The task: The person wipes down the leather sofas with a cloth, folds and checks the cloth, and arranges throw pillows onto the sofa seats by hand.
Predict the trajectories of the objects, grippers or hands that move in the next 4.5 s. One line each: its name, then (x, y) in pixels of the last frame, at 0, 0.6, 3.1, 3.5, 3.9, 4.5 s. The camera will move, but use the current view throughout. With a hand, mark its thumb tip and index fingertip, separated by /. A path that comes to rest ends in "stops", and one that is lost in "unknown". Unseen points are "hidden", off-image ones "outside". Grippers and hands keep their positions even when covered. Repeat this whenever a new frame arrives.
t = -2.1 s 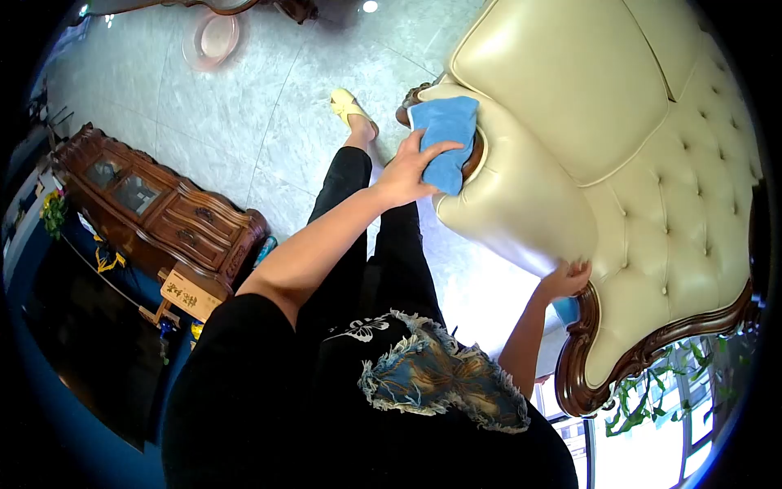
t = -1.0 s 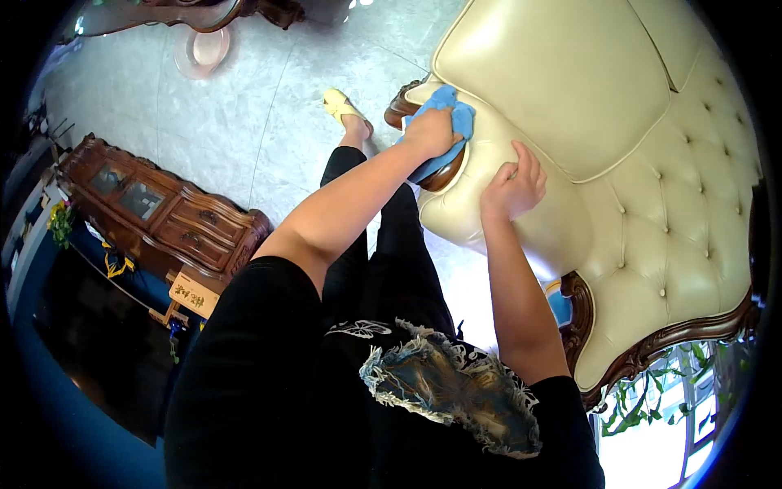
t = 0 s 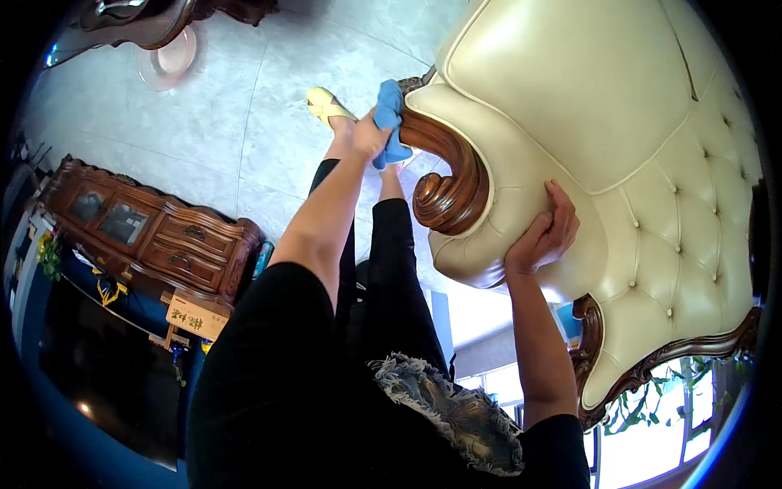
blue cleaning cloth: (390, 122) (413, 121) hidden (430, 206) (452, 239) (421, 256)
left hand: (398, 125)/(383, 109) (425, 159)/(427, 121) unknown

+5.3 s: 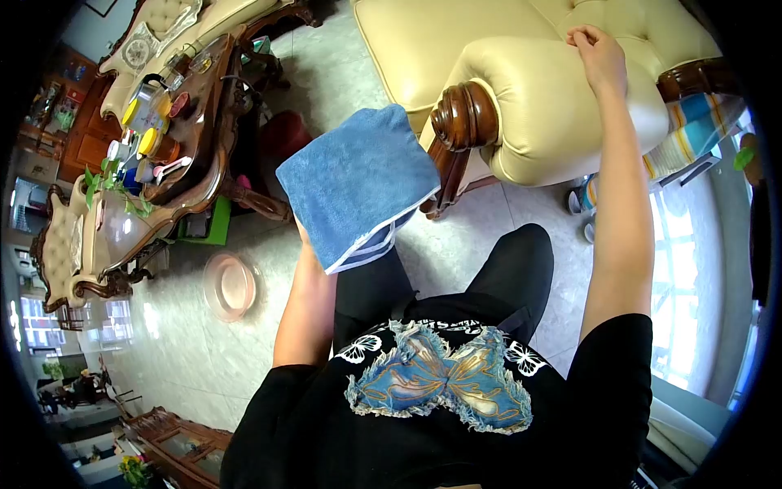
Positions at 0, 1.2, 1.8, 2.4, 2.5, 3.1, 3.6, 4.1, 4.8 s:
blue cleaning cloth: (358, 186) (651, 128) (729, 168) (679, 113) (667, 119) (585, 163) (504, 192) (461, 208) (432, 229)
left hand: (299, 186)/(323, 169) (595, 85)/(589, 61) (595, 85)/(595, 61) (599, 86)/(592, 63) (596, 84)/(588, 62) (592, 79)/(585, 60) (591, 80)/(582, 61) (589, 81)/(579, 63) (593, 91)/(582, 73)
right hand: (575, 34)/(570, 34) (607, 137)/(641, 114) (727, 167)/(729, 167) (673, 117)/(676, 112) (657, 127)/(660, 121) (571, 155)/(581, 157) (478, 186)/(497, 185) (448, 203)/(464, 197) (442, 221)/(441, 225)

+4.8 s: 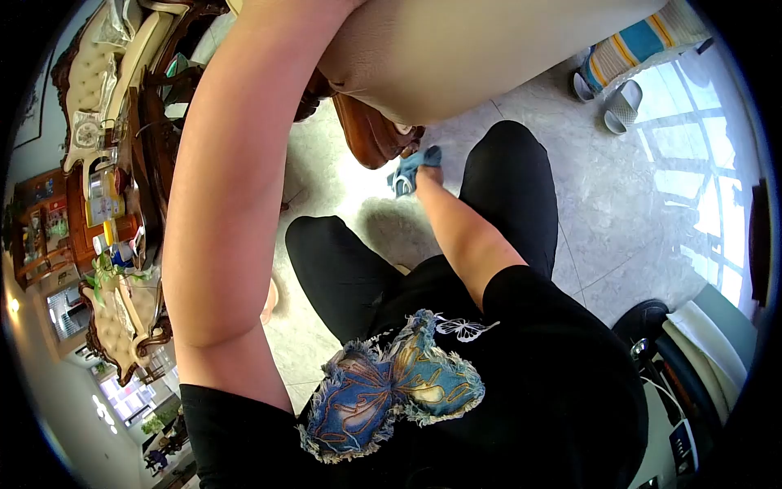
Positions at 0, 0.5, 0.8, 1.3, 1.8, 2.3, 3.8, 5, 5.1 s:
blue cleaning cloth: (412, 170) (414, 154) (409, 143) (382, 123) (462, 121) (508, 63) (546, 56) (401, 145) (416, 140)
right hand: (420, 158)/(422, 161) (421, 142)/(423, 140) (415, 139)/(415, 128) (383, 152)/(357, 128) (450, 134)/(476, 109) (481, 59)/(507, 40) (543, 48)/(557, 45) (414, 108)/(420, 87) (438, 93)/(433, 76)

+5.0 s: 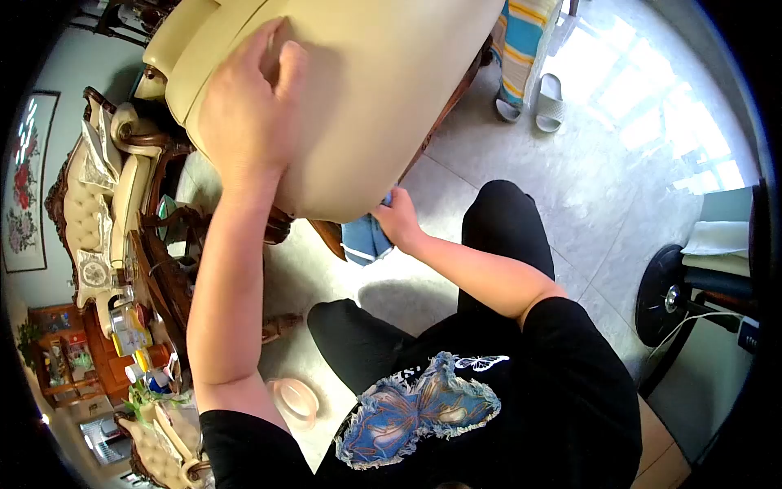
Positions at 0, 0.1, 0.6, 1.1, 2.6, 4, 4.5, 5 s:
blue cleaning cloth: (365, 235) (375, 227) (448, 112) outside (476, 70) (375, 239) (365, 233) (334, 266)
left hand: (295, 45)/(273, 26) (294, 45)/(274, 26) (287, 45)/(274, 21) (285, 43)/(276, 16) (282, 39)/(277, 17) (274, 51)/(269, 58) (269, 51)/(268, 59) (276, 51)/(268, 52)
right hand: (364, 203)/(363, 184) (376, 184)/(369, 172) (446, 76)/(434, 71) outside (465, 77)/(472, 57) (374, 231)/(373, 218) (368, 278)/(348, 255) (354, 280)/(322, 269)

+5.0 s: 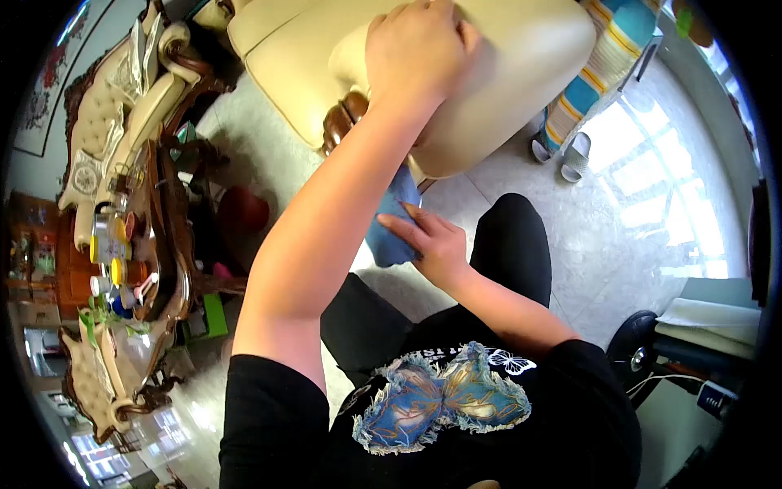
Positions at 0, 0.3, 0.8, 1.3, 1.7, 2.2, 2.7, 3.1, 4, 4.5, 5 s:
blue cleaning cloth: (395, 218) (402, 232) (597, 191) (545, 10) (578, 11) outside outside (341, 16) (364, 53) outside (461, 99)
left hand: (462, 24)/(444, 20) (467, 23)/(454, 6) (466, 21)/(454, 0) (459, 23)/(449, 2) (457, 21)/(445, 4) (449, 20)/(435, 19) (355, 29)/(352, 23) (359, 94)/(352, 103) (364, 101)/(358, 98) (363, 93)/(355, 88) (368, 100)/(358, 95)
right hand: (405, 238)/(386, 216) (404, 257)/(385, 240) (589, 211)/(599, 188) (513, 48)/(527, 1) (566, 17)/(581, 2) outside outside (348, 33)/(373, 16) (373, 101)/(345, 68) (551, 12)/outside (460, 147)/(453, 108)

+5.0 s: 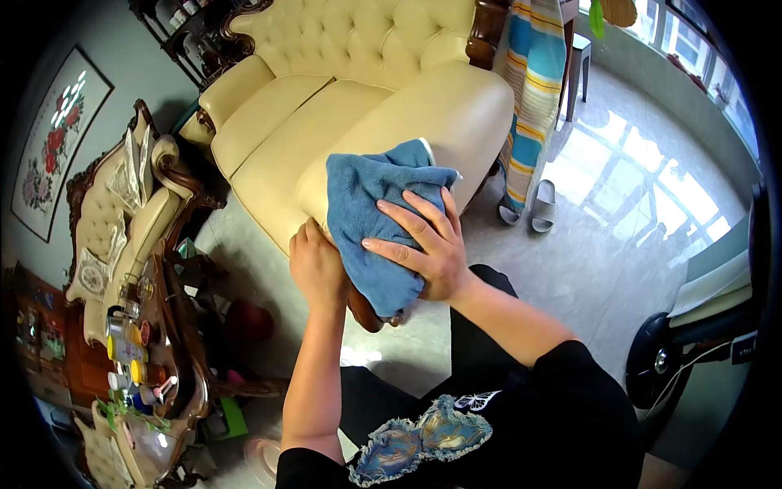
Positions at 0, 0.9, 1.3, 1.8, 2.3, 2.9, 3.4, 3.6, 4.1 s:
blue cleaning cloth: (386, 220) (495, 178) (408, 285) (450, 291) (407, 267) (451, 211) (322, 144) (286, 174) (304, 224)
right hand: (395, 257)/(380, 231) (494, 164)/(475, 159) (424, 253)/(398, 246) (480, 265)/(458, 258) (397, 300)/(391, 287) (453, 242)/(440, 213) (323, 155)/(329, 138) (287, 186)/(301, 169) (342, 263)/(312, 245)

